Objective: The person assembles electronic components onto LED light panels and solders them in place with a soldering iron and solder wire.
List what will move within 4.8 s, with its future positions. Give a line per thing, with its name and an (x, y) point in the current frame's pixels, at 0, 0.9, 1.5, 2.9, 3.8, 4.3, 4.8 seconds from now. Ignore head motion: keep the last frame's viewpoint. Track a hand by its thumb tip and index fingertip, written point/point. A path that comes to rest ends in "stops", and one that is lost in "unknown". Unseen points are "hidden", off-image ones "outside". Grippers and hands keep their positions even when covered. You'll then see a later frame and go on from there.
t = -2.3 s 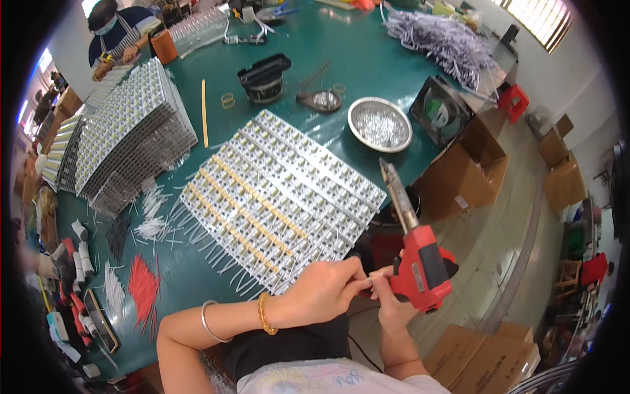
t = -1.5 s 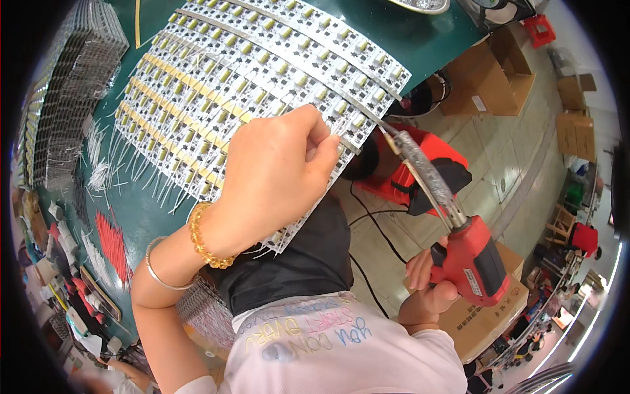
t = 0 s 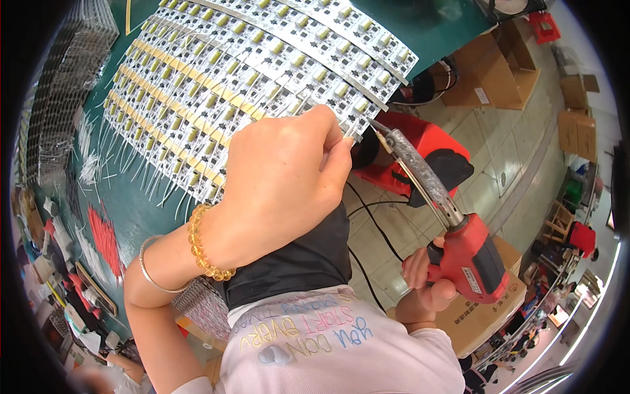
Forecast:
red soldering gun: (466, 250) (457, 250) (457, 254) (410, 163) (397, 181) (389, 189) (352, 201)
white LED circuit panel: (256, 84) (256, 84) (256, 84) (241, 81) (240, 81) (240, 91) (219, 109)
small bunch of white wires: hidden hidden hidden hidden (101, 161) (95, 156) (145, 163)
right hand: (451, 298)/(433, 232) (429, 291)/(425, 242) (414, 289)/(419, 248) (358, 154)/(355, 140) (335, 172)/(378, 151) (329, 189)/(367, 163) (297, 201)/(310, 181)

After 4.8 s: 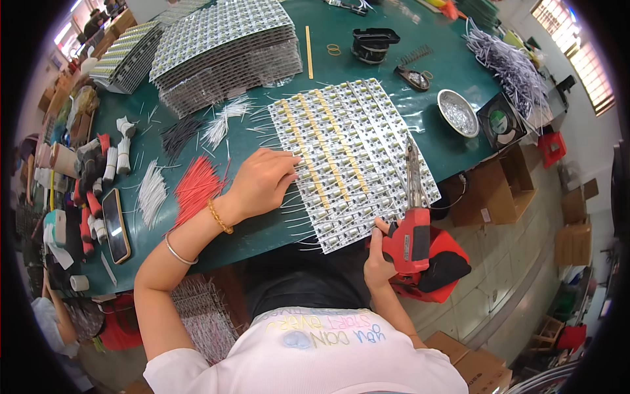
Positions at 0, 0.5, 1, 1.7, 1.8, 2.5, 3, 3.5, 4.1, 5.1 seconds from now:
red soldering gun: (411, 236) (412, 240) (445, 238) (433, 238) (434, 237) (515, 192) (445, 220) (471, 218) (467, 92) (425, 100)
long silver metal strip: (379, 143) (379, 143) (372, 152) (375, 153) (375, 151) (382, 155) (383, 150) (371, 144) stops
small bunch of white wires: (299, 159) (298, 160) (350, 78) (351, 86) (349, 86) (355, 84) (351, 93) (343, 70) (341, 82) (341, 88)
left hand: (292, 177)/(296, 167) (287, 179)/(294, 166) (348, 82)/(342, 81) (346, 96)/(340, 95) (345, 95)/(340, 93) (350, 91)/(350, 87) (344, 98)/(347, 93) (336, 75)/(339, 71) (339, 82)/(332, 87) (335, 87)/(329, 91)
right hand: (375, 233)/(390, 219) (378, 234)/(387, 223) (415, 224)/(424, 214) (403, 224)/(409, 214) (403, 224)/(410, 213) (482, 198)/(497, 182) (417, 221)/(432, 212) (439, 214)/(443, 208) (446, 117)/(450, 115) (420, 114)/(415, 116)

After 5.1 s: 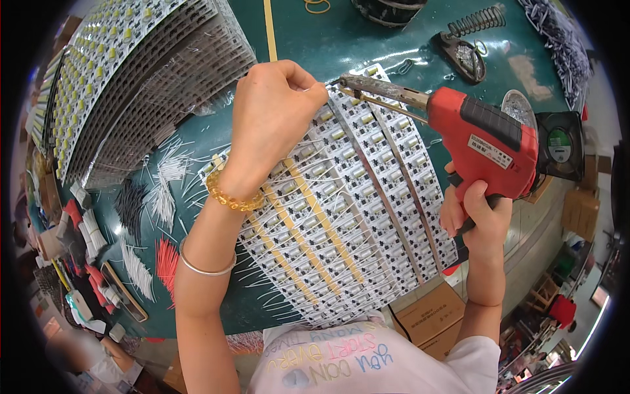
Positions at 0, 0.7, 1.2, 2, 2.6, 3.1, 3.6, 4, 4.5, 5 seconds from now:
red soldering gun: (480, 138) (479, 141) (461, 141) (514, 156) (485, 152) (482, 152) (493, 155) (499, 159) (496, 163) (488, 163)
small bunch of white wires: (328, 87) (310, 91) (310, 94) (310, 72) (328, 91) (328, 94) (329, 95) (324, 101) (332, 100) (334, 105)
left hand: (315, 90)/(307, 93) (316, 91)/(306, 96) (314, 93)/(304, 97) (305, 82)/(297, 86) (323, 97)/(314, 105) (321, 100)/(314, 109) (323, 100)/(314, 109) (314, 104)/(310, 106) (324, 104)/(316, 105) (324, 108)/(315, 110)
right hand: (467, 178)/(454, 155) (473, 185)/(450, 160) (442, 188)/(441, 165) (500, 194)/(475, 159) (465, 195)/(458, 168) (473, 191)/(455, 168) (478, 195)/(460, 171) (484, 201)/(461, 167) (484, 205)/(464, 170) (477, 195)/(460, 183)

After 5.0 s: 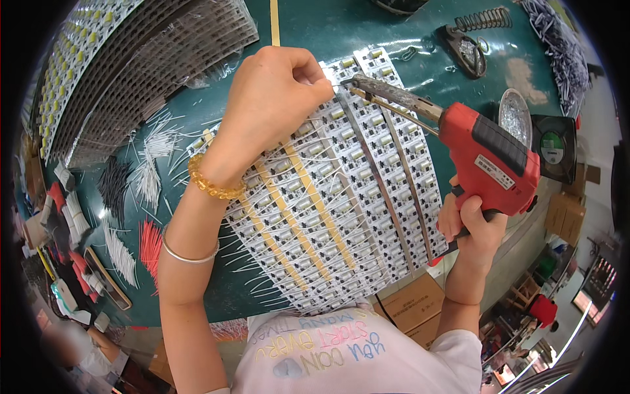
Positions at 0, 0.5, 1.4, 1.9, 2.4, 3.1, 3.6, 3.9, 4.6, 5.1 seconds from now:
red soldering gun: (486, 156) (494, 160) (559, 219) (546, 191) (531, 192) (541, 245) (524, 237) (512, 257) (473, 279) (540, 280)
long silver metal strip: (403, 155) (403, 155) (403, 155) (403, 155) (403, 155) (403, 155) (403, 155) (410, 169) (412, 176) (403, 157)
small bunch of white wires: hidden hidden hidden hidden hidden (273, 97) (313, 91) (389, 114) (389, 111) (332, 71)
left hand: (324, 87)/(314, 89) (324, 87)/(313, 87) (303, 58)/(293, 57) (143, 136)/(140, 122) (157, 140)/(156, 131) (262, 108)/(256, 110) (336, 90)/(324, 91) (383, 115)/(383, 108) (378, 108)/(376, 105) (333, 79)/(318, 82)
right hand: (475, 186)/(457, 174) (479, 197)/(460, 170) (565, 237)/(545, 234) (552, 217)/(523, 201) (537, 216)/(507, 202) (519, 290)/(501, 220) (483, 259)/(496, 219) (468, 257)/(487, 241) (441, 272)/(455, 260) (505, 308)/(516, 245)

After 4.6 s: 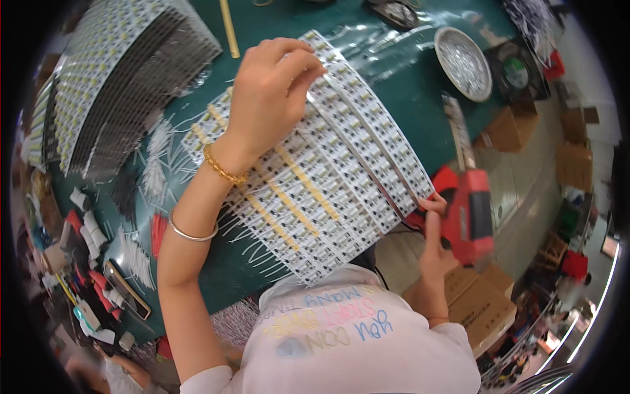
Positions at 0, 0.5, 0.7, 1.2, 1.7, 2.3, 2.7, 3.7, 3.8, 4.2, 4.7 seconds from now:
red soldering gun: (469, 212) (526, 169) (480, 124) (426, 106) (423, 111) (442, 116) (434, 120) (445, 122) (443, 125) (435, 127) (431, 131)
long silver metal strip: (372, 126) (358, 112) stops
small bunch of white wires: (320, 69) (277, 59) (274, 62) (284, 69) (284, 69) (276, 66) (283, 83) (281, 72) (293, 83) (293, 87) (291, 89)
left hand: (310, 70)/(308, 68) (277, 64)/(269, 71) (274, 66)/(268, 75) (281, 73)/(272, 84) (283, 74)/(271, 83) (278, 71)/(269, 80) (285, 83)/(277, 91) (283, 79)/(275, 88) (290, 85)/(281, 93) (290, 93)/(283, 99) (288, 93)/(281, 100)
right hand: (433, 212)/(443, 196) (492, 203)/(489, 150) (451, 160)/(447, 129) (411, 140)/(401, 130) (397, 154)/(402, 132) (425, 145)/(414, 130) (420, 148)/(411, 138) (426, 153)/(417, 136) (428, 156)/(418, 138) (420, 158)/(414, 146) (402, 177)/(413, 143)

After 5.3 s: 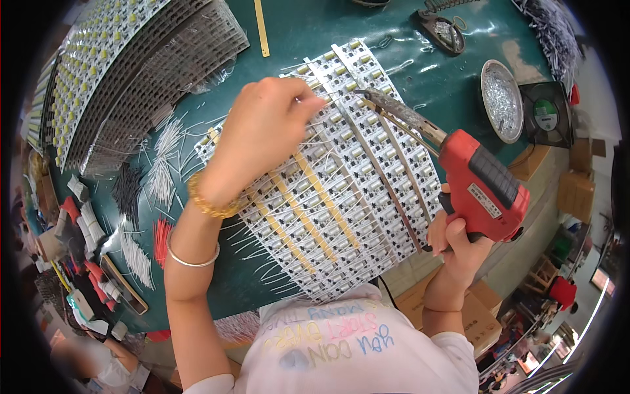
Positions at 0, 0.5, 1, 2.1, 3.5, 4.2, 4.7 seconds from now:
red soldering gun: (479, 182) (482, 187) (470, 182) (482, 185) (502, 219) (504, 226) (493, 221)
small bunch of white wires: (320, 100) (340, 99) (342, 106) (346, 104) hidden hidden hidden
left hand: (307, 105)/(306, 106) (340, 102)/(330, 104) (334, 107)/(326, 108) (337, 101)/(320, 103) (160, 130)/(157, 132) (157, 140)/(159, 137) (158, 139)/(164, 135)
right hand: (461, 215)/(453, 184) (462, 224)/(456, 188) (450, 221)/(448, 191) (461, 215)/(455, 188) (484, 248)/(473, 204) (482, 257)/(473, 213) (471, 251)/(465, 213)

